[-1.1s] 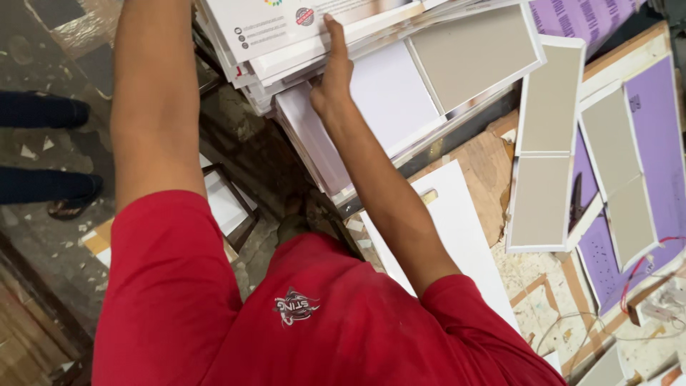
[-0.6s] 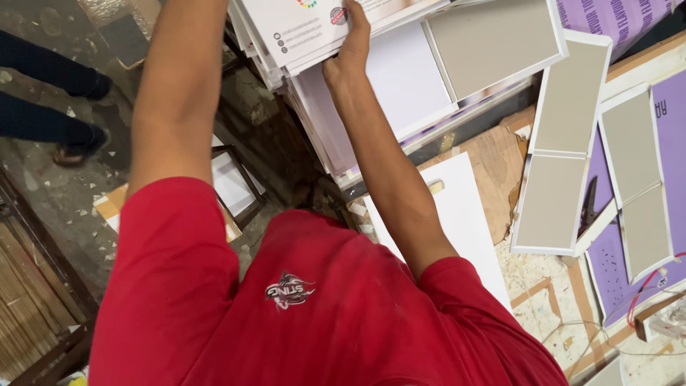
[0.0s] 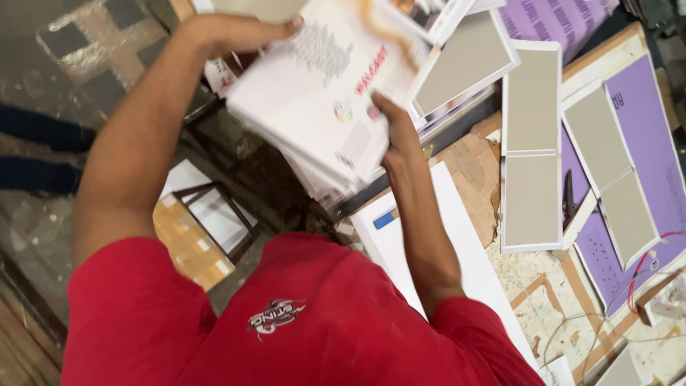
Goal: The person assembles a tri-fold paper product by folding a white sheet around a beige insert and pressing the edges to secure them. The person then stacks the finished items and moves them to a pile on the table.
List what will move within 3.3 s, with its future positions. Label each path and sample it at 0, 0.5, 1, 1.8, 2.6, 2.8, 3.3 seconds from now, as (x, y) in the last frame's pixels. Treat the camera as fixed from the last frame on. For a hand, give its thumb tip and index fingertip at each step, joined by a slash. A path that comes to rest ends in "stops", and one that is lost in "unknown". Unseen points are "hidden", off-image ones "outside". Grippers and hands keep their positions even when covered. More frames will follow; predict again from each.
stack of printed white WALCAST folder boards: (348, 70) (365, 108) (414, 185) (474, 385) outside outside (483, 383)
left hand: (303, 17)/(286, 43) (363, 81)/(340, 57) (422, 202)/(435, 149) outside outside outside outside/(512, 384)
right hand: (374, 94)/(363, 89) (430, 124)/(390, 115) (472, 181)/(450, 168) outside outside outside outside

